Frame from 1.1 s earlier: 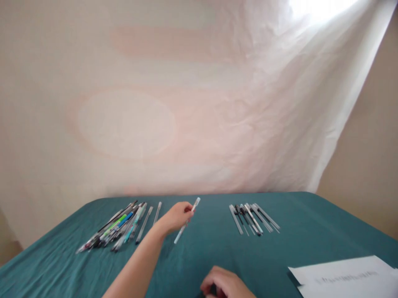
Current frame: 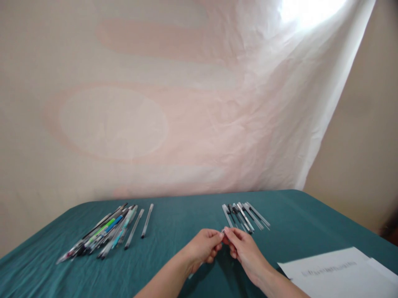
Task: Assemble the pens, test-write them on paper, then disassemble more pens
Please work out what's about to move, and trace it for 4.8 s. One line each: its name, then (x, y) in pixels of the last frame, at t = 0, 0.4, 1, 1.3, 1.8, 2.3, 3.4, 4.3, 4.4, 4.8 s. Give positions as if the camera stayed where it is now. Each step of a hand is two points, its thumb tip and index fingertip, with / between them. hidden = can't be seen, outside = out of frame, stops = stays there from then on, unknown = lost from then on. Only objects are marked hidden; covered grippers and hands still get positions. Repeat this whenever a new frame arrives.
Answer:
white pen barrel: (208, 252) (208, 255) (205, 253) (205, 253) (206, 250) (210, 235) (213, 237) (215, 235) stops
small clear pen cap: (224, 232) (225, 224) (216, 209) stops
small pen tip cone: hidden hidden (214, 225) (215, 225) (210, 221) (201, 211) (199, 214) stops
left hand: (226, 232)/(226, 244) (222, 231)/(226, 243) (215, 229)/(219, 233) (215, 230)/(219, 233) (210, 224)/(214, 225) (202, 216)/(206, 213) (201, 216)/(203, 213) (201, 216)/(203, 214) (201, 216)/(203, 214) (198, 214)/(200, 212)
right hand: (227, 229)/(224, 237) (230, 221)/(226, 226) (217, 204)/(218, 203) (217, 204)/(217, 204) (218, 211)/(216, 216) (212, 239)/(209, 254) (215, 238)/(214, 248) (218, 232)/(216, 244) (217, 234)/(216, 245) (215, 239)/(218, 244)

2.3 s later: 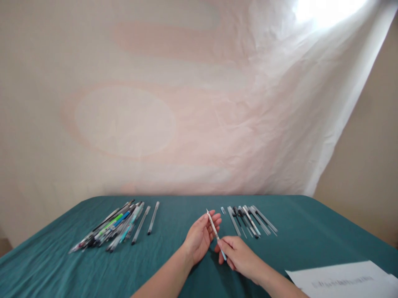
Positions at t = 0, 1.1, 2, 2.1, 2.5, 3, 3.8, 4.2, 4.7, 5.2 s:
white pen barrel: (217, 236) (219, 238) (222, 236) (221, 236) (222, 236) (224, 237) (224, 237) (223, 242) (234, 218) (230, 213)
black ink refill: hidden hidden hidden hidden hidden hidden hidden (188, 207) (214, 227) (216, 236)
small pen tip cone: (208, 211) (206, 214) (206, 214) (207, 214) (205, 212) (209, 215) (202, 211) (173, 198) (198, 207) (203, 213)
left hand: (208, 216)/(212, 214) (207, 216)/(209, 214) (208, 216)/(210, 214) (208, 216)/(210, 214) (204, 214)/(206, 212) (211, 219)/(211, 220) (203, 212)/(203, 212) (177, 200)/(177, 201) (200, 208)/(202, 210) (205, 213)/(207, 217)
right hand: (218, 240)/(215, 255) (221, 239)/(220, 250) (224, 234)/(222, 245) (224, 235)/(222, 246) (221, 240)/(225, 246) (223, 238)/(225, 245) (221, 241)/(225, 247) (222, 249)/(224, 251) (238, 224)/(233, 218) (236, 216)/(234, 217)

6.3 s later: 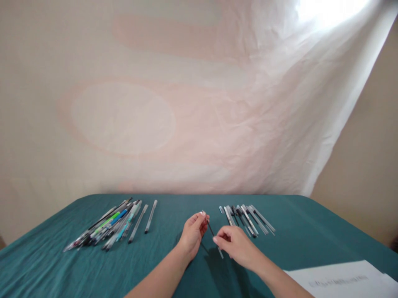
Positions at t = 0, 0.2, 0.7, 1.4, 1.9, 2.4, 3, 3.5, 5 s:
black ink refill: (213, 235) (214, 234) (228, 219) hidden hidden (227, 226) stops
small pen tip cone: (203, 213) (203, 213) (204, 213) (217, 221) (219, 224) hidden hidden hidden hidden
left hand: (204, 214)/(207, 217) (204, 214)/(207, 217) (205, 214)/(208, 214) (216, 221)/(219, 222) (220, 225)/(224, 235) (214, 222)/(223, 234) (215, 221)/(224, 235) (213, 218)/(219, 231) unknown
right hand: (217, 238)/(219, 245) (216, 242)/(217, 247) (233, 224)/(234, 229) (227, 222)/(223, 220) (222, 226)/(219, 227) (227, 214)/(226, 216) (226, 216)/(225, 220) (225, 228)/(225, 234) (216, 243)/(210, 245)

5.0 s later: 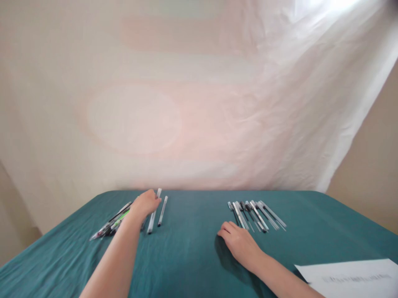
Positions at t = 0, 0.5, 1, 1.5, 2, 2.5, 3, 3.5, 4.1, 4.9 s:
frosted gray pen barrel: hidden (222, 247) (219, 243) (219, 251) (218, 251) (221, 253) (219, 256) (220, 253) (220, 255) (221, 251)
frosted pen cap: hidden (226, 217) (232, 219) (231, 219) (231, 220) (229, 222) (230, 220) (232, 208) (223, 203) (225, 205)
right hand: (225, 236)/(220, 237) (227, 230)/(224, 235) (235, 214)/(231, 224) (233, 218)/(233, 230) (233, 218)/(234, 231) (232, 218)/(228, 228) (231, 218)/(229, 229) (236, 202)/(233, 205) (222, 197)/(222, 196) (224, 198)/(223, 199)

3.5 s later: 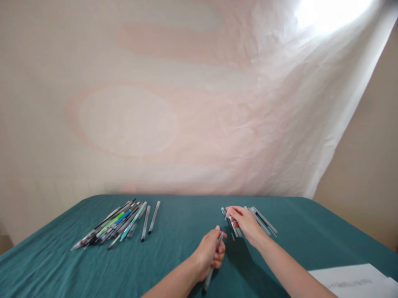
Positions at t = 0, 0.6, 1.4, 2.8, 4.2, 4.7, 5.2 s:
frosted gray pen barrel: (213, 262) (213, 263) (214, 260) (209, 221) stops
frosted pen cap: (226, 214) (217, 209) stops
left hand: (218, 224)/(225, 236) (222, 232)/(222, 238) (220, 229)/(221, 235) (209, 219)/(207, 218) stops
right hand: (230, 208)/(227, 211) (216, 203)/(216, 202) (218, 204)/(217, 205) (225, 229)/(222, 242) (227, 228)/(222, 239) (226, 228)/(222, 239) (224, 230)/(222, 237)

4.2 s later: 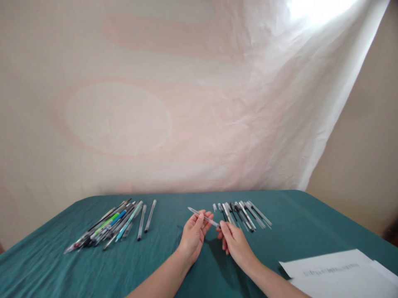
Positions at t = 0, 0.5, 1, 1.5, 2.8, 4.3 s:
frosted gray pen barrel: (205, 218) (204, 217) (204, 217) (203, 217) (203, 218) (183, 210)
left hand: (203, 215)/(204, 213) (203, 215)/(203, 213) (203, 215)/(203, 213) (203, 215)/(202, 213) (202, 214)/(201, 216) (182, 206)/(185, 207)
right hand: (222, 223)/(218, 234) (222, 223)/(218, 235) (219, 226)/(218, 232) (221, 224)/(218, 232) (217, 230)/(217, 235) (230, 237)/(230, 243)

